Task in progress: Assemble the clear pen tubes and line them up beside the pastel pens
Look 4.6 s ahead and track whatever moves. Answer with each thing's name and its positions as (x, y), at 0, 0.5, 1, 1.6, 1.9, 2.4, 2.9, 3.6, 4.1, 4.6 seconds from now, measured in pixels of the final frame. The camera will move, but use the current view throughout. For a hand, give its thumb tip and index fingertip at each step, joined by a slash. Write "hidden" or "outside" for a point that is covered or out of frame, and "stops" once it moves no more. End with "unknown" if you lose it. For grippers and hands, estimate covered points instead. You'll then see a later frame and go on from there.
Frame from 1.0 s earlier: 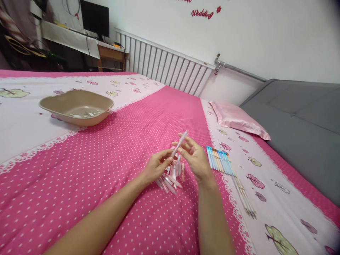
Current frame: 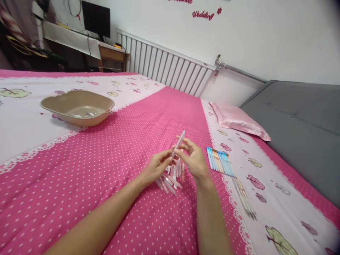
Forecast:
clear pen tube: (178, 144) (178, 143) (176, 142) (173, 143) (173, 144) (164, 137) (159, 139) (181, 151) (240, 196) (241, 194)
left hand: (175, 159)/(180, 153) (176, 159)/(180, 154) (176, 159)/(179, 156) (177, 162)/(173, 159) (176, 162)/(172, 159) (169, 151)/(171, 149) (164, 147)/(168, 146) (138, 162)/(137, 153) (141, 167)/(136, 154) (142, 168)/(136, 154)
right hand: (175, 149)/(176, 137) (175, 150)/(175, 137) (174, 150)/(175, 139) (171, 150)/(172, 142) (170, 151)/(172, 143) (170, 152)/(172, 142) (165, 151)/(160, 155) (187, 164)/(183, 164) (250, 214)/(242, 208) (251, 215)/(245, 211)

